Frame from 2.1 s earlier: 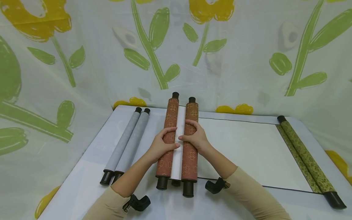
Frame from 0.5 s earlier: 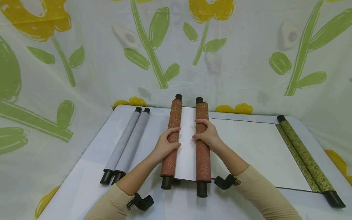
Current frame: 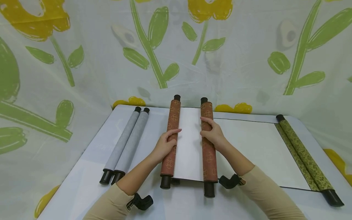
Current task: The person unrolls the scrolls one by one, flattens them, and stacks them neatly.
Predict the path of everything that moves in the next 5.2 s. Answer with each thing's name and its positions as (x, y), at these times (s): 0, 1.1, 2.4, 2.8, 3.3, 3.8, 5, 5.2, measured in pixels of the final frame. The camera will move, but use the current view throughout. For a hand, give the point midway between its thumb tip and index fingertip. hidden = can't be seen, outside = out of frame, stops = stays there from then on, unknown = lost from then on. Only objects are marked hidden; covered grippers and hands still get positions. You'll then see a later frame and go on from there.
red patterned scroll: (190, 144) (193, 143) (193, 146) (195, 145) (195, 145) (196, 146) (198, 146) (199, 146)
left hand: (177, 136) (177, 137) (175, 138) (176, 140) (172, 137) (176, 140) (171, 138) (169, 138)
right hand: (200, 126) (207, 127) (209, 129) (209, 129) (213, 130) (212, 132) (220, 132) (221, 132)

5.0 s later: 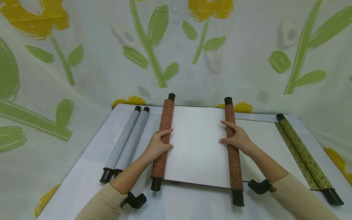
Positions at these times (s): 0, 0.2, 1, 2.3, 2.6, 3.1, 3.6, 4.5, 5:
left hand: (172, 138) (169, 138) (170, 137) (166, 138) (165, 138) (163, 137) (165, 139) (164, 139) (162, 137)
right hand: (220, 132) (222, 131) (229, 130) (231, 132) (233, 132) (238, 132) (237, 132) (240, 131) (242, 132)

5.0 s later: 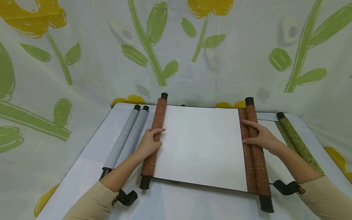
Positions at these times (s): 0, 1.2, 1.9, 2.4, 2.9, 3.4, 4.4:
left hand: (161, 137) (159, 134) (160, 135) (157, 134) (157, 134) (155, 135) (152, 134)
right hand: (242, 131) (247, 132) (250, 133) (253, 134) (255, 134) (257, 134) (260, 135)

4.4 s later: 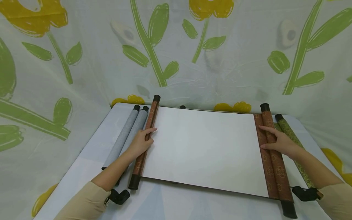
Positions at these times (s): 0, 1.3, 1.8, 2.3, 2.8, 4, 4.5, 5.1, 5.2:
red patterned scroll: (207, 150) (216, 151) (231, 147) (234, 147) (233, 149) stops
left hand: (152, 134) (158, 135) (171, 134) (176, 134) (176, 133) (164, 126) (158, 124) (148, 128) (146, 128)
right hand: (260, 136) (271, 135) (285, 132) (288, 131) (285, 137) (277, 133) (270, 130) (255, 128) (252, 127)

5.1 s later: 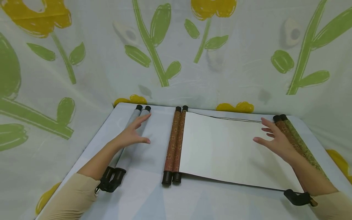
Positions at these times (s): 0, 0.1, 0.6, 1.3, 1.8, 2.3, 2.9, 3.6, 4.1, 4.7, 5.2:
left hand: (149, 128) (147, 128) (140, 130) (132, 131) (131, 135) (131, 138) (131, 139) (131, 139) (130, 139) (131, 139) (132, 142)
right hand: (258, 128) (255, 128) (237, 130) (211, 133) (194, 135) (180, 134) (165, 129) (147, 125) (139, 125) (140, 128) (134, 134)

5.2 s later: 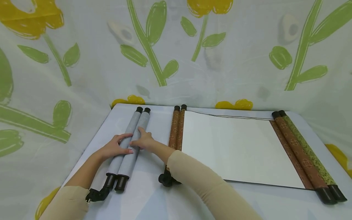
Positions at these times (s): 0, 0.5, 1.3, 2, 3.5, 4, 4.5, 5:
light gray scroll: (130, 146) (132, 148) (138, 145) (151, 141) (181, 137) (185, 139) (187, 139) (189, 141)
left hand: (131, 143) (132, 144) (139, 138) (151, 133) (173, 129) (176, 130) (174, 130) (177, 132)
right hand: (133, 135) (131, 136) (132, 131) (145, 126) (188, 120) (192, 124) (201, 122) (200, 126)

